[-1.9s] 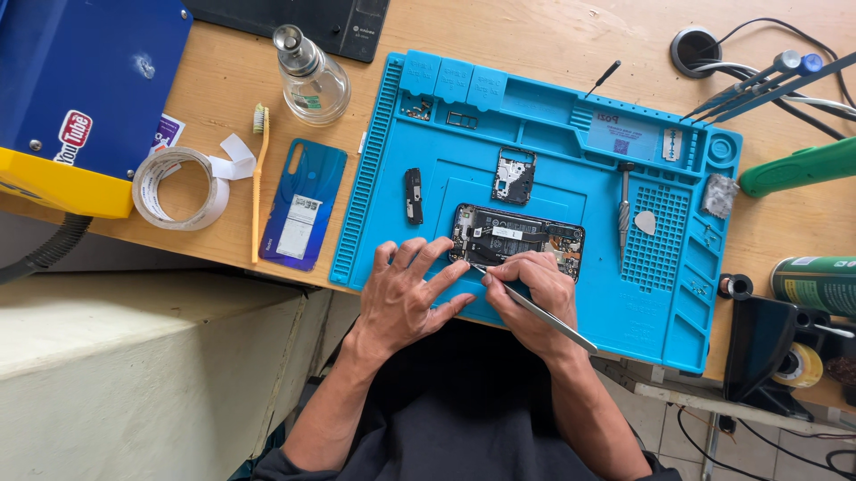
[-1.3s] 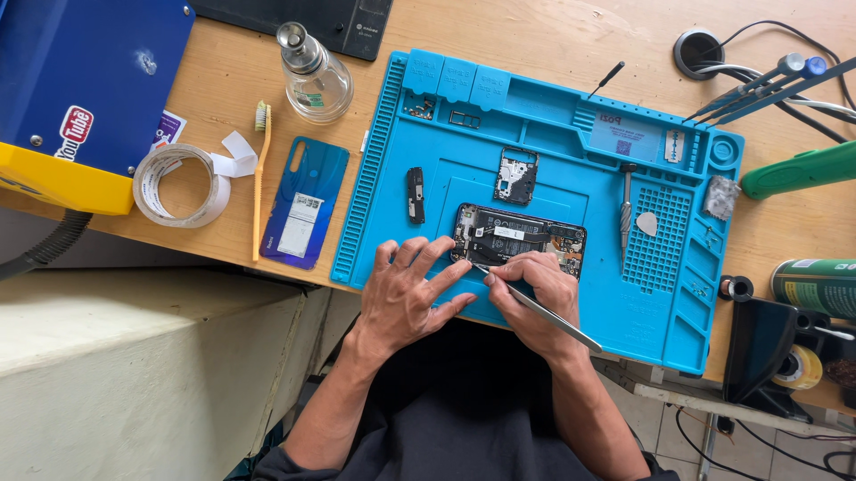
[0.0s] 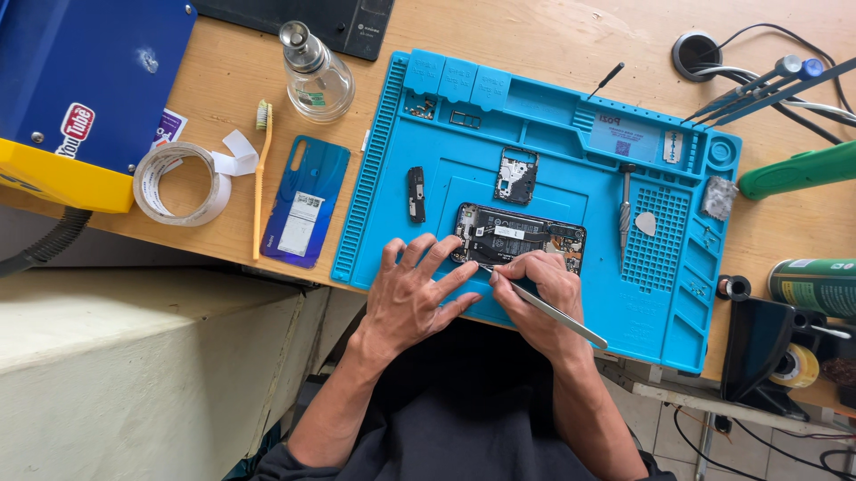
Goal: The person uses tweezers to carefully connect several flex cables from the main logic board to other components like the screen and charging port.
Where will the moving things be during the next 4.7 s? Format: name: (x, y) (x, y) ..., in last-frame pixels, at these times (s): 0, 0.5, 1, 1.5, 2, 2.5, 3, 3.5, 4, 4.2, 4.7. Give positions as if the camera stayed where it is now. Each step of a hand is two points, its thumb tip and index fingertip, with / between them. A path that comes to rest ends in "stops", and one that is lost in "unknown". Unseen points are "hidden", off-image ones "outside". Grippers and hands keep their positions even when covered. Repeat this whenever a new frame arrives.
metal tweezers: (546, 309) (551, 306) (554, 306) (556, 305) (556, 305) (557, 310) (566, 310) (566, 310) (562, 311) (552, 318) (561, 302)
right hand: (496, 272)/(502, 282) (500, 272)/(507, 283) (504, 273)/(508, 282) (506, 273)/(509, 281) (508, 273)/(512, 282) (513, 275)/(518, 284) (520, 276)/(522, 282) (517, 277)/(520, 282) (514, 275)/(516, 283) (506, 279)/(513, 289) (501, 282)/(517, 291)

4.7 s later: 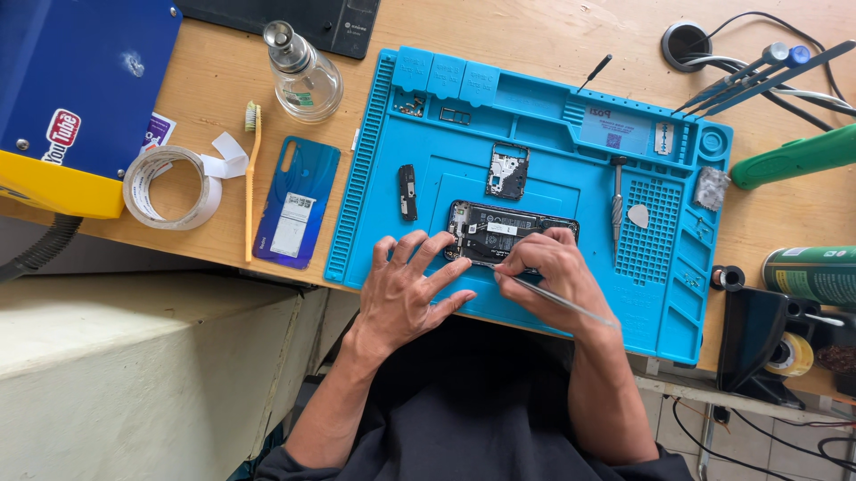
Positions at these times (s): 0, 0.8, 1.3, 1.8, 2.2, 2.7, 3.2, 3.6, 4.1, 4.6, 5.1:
metal tweezers: (554, 297) (554, 293) (556, 290) (566, 288) (569, 288) (579, 289) (584, 288) (591, 287) (594, 289) (598, 290) (608, 288)
right hand: (494, 278)/(510, 287) (508, 278)/(507, 268) (505, 281)/(506, 280) (514, 277)/(524, 283) (517, 279)/(524, 285) (524, 280)/(532, 287) (528, 280)/(537, 287) (536, 280)/(544, 288) (537, 279)/(547, 288) (543, 280)/(550, 288) (547, 280)/(548, 286)

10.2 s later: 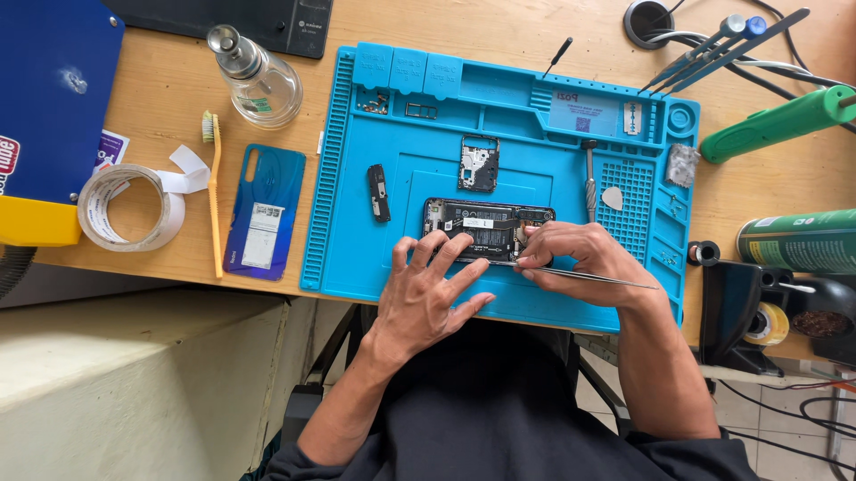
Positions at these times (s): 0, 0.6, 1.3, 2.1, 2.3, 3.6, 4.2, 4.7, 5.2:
right hand: (524, 272)/(527, 278) (521, 276)/(529, 282) (518, 274)/(529, 280) (515, 276)/(522, 281) (515, 276)/(524, 280) (515, 277)/(528, 282) (523, 272)/(532, 280) (528, 272)/(535, 282) (536, 271)/(545, 281)

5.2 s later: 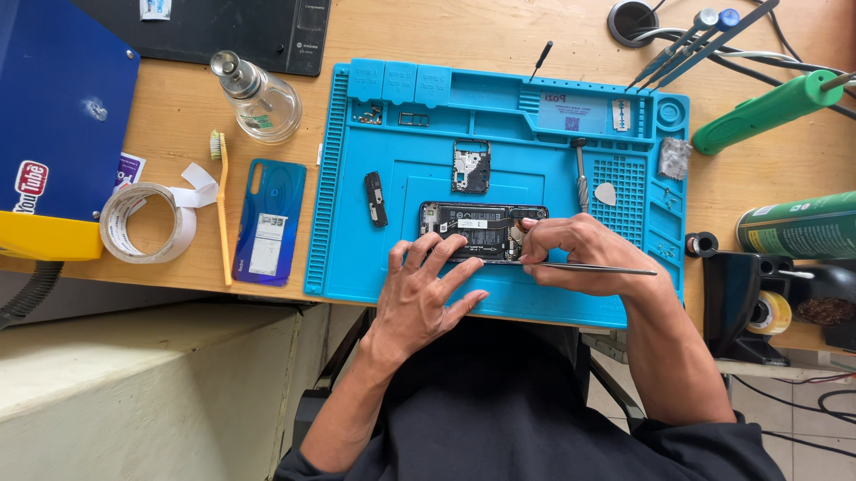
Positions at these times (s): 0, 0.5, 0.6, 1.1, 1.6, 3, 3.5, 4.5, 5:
metal tweezers: (582, 267) (586, 267) (588, 266) (593, 283) (591, 286) (590, 289) (592, 286) (598, 286) (599, 289)
left hand: (483, 290)/(477, 263) (482, 291)/(477, 264) (482, 290)/(477, 264) (498, 291)/(496, 262) (510, 288)/(505, 259) (516, 291)/(511, 266) stops

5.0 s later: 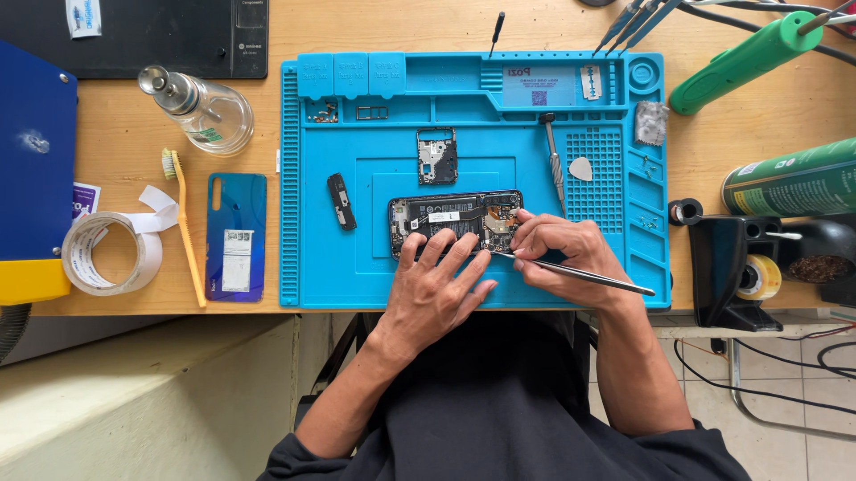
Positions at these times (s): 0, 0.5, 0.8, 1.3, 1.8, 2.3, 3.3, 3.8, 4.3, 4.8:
metal tweezers: (576, 273) (574, 272) (575, 271) (567, 273) (569, 274) (563, 284) (590, 247) (578, 249) stops
silver precision screwdriver with black cap: (555, 162) (555, 162) (555, 162) (555, 162) (555, 162) (555, 162) (537, 163) stops
right hand: (514, 258)/(526, 264) (511, 257)/(528, 266) (510, 257)/(527, 265) (507, 257)/(526, 266) (507, 258)/(525, 266) (504, 264)/(523, 269) (515, 249)/(526, 249) (508, 246)/(517, 243) stops

